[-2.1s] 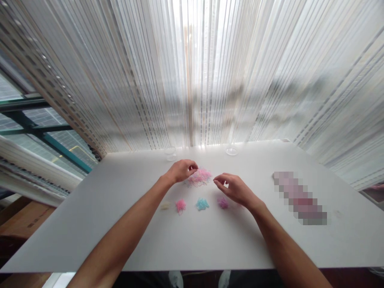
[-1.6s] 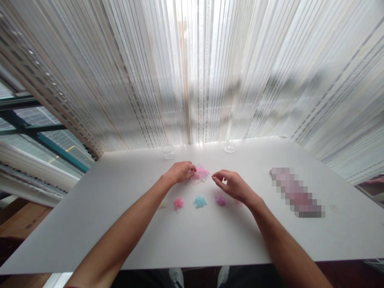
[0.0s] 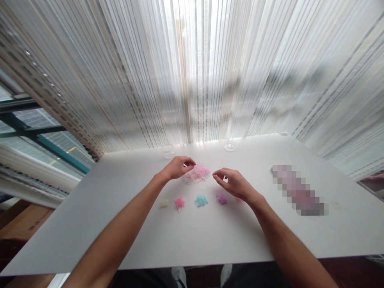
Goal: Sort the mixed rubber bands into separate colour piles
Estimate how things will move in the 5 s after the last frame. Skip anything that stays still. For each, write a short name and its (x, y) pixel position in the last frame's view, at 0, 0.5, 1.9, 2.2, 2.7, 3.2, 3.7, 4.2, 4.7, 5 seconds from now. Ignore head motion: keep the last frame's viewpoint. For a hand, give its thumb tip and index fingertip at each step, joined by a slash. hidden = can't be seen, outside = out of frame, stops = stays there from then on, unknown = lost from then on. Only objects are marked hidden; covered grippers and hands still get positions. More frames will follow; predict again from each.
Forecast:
small bunch of mixed rubber bands: (194, 168) (207, 177) (193, 226) (194, 226) (192, 225) (193, 224) stops
left hand: (193, 167)/(196, 167) (210, 172)/(211, 171) (194, 229)/(197, 219) (188, 231)/(192, 222) (189, 229)/(192, 229) (187, 228)/(189, 228) (193, 225)/(196, 222) (191, 225)/(195, 227) (193, 228)/(196, 226) (191, 228)/(196, 226)
right hand: (215, 177)/(213, 179) (212, 175)/(212, 176) (206, 221)/(202, 223) (202, 227)/(199, 222) (200, 226)/(196, 226) (203, 224)/(200, 225) (202, 224)/(199, 225) (202, 224)/(199, 225) (200, 225)/(196, 225) (200, 225)/(196, 226)

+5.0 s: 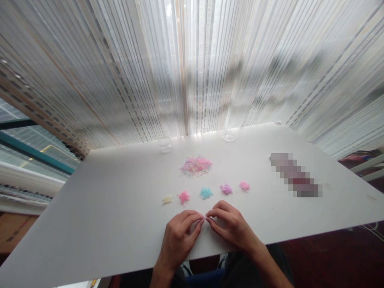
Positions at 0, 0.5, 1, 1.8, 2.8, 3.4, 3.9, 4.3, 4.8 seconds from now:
left hand: (201, 221)/(205, 219) (200, 221)/(204, 220) (202, 222)/(203, 218) (200, 220)/(203, 219) (200, 220)/(202, 218) (196, 216)/(198, 213) (196, 216)/(200, 215) (196, 216)/(199, 215) (200, 222)/(205, 218)
right hand: (209, 218)/(205, 219) (210, 216)/(207, 218) (210, 215)/(207, 217) (210, 217)/(206, 219) (211, 214)/(208, 214) (210, 217)/(207, 217) (216, 210)/(212, 211) (214, 215)/(210, 217) (207, 222)/(202, 217)

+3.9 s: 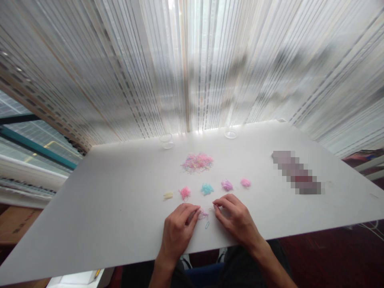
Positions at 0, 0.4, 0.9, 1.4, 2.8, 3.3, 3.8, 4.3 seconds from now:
left hand: (198, 211)/(201, 210) (198, 211)/(200, 210) (201, 217)/(206, 214) stops
right hand: (218, 205)/(214, 207) (215, 210)/(211, 212) (208, 217)/(203, 213) (210, 216)/(205, 216) (212, 213)/(206, 215) (211, 214)/(207, 211) (212, 214)/(209, 214) (213, 214)/(209, 215)

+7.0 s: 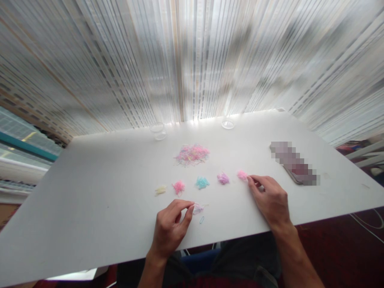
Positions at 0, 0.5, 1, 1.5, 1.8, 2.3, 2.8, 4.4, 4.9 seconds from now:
left hand: (191, 207)/(195, 207) (191, 208)/(195, 208) (191, 207)/(194, 207) (191, 208)/(194, 208) (192, 209)/(195, 209) (191, 209)/(195, 207) (193, 209)/(197, 207) (176, 195)/(178, 192) (176, 196)/(176, 192)
right hand: (249, 178)/(248, 179) (249, 176)/(247, 177) (250, 176)/(248, 175) (247, 176)/(247, 176) (251, 176)/(248, 176) (244, 184)/(241, 181) (206, 207)/(200, 206) unknown

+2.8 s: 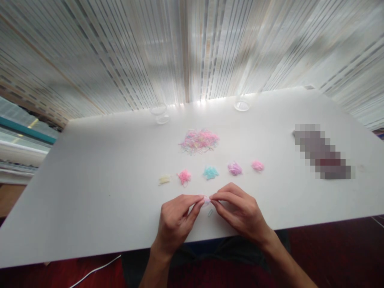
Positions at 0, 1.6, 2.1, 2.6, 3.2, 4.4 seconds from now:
left hand: (200, 203)/(205, 201) (180, 186)/(183, 183) (181, 187)/(181, 183) (179, 187)/(180, 185) (198, 206)/(202, 200) (198, 206)/(201, 205)

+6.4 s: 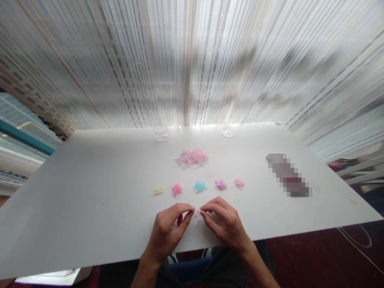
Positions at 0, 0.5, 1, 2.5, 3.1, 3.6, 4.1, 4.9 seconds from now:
left hand: (191, 214)/(194, 212) (191, 213)/(194, 211) (191, 211)/(193, 209) (171, 195)/(172, 194) (175, 193)/(175, 192) (194, 215)/(193, 208) (191, 212)/(193, 211) (195, 218)/(194, 210)

